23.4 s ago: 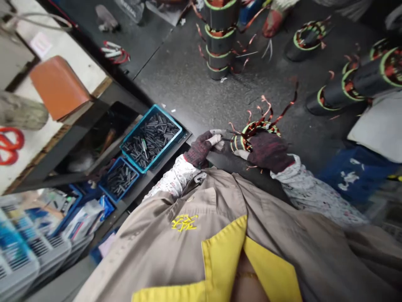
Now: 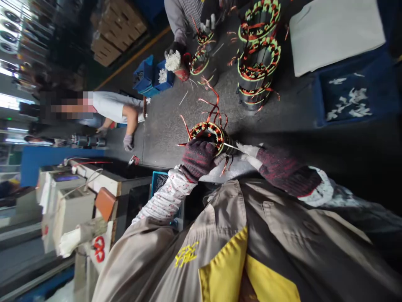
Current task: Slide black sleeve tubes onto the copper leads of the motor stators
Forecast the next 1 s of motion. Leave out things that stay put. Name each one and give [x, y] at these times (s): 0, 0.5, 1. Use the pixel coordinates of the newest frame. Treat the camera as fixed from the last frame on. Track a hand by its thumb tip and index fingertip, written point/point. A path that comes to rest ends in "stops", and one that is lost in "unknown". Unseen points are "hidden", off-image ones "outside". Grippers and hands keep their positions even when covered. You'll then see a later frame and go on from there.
yellow-handled awl: [237, 149] [216, 141] [239, 150]
right hand: [255, 163]/[246, 155] [224, 146]/[222, 141] [247, 157]/[243, 150]

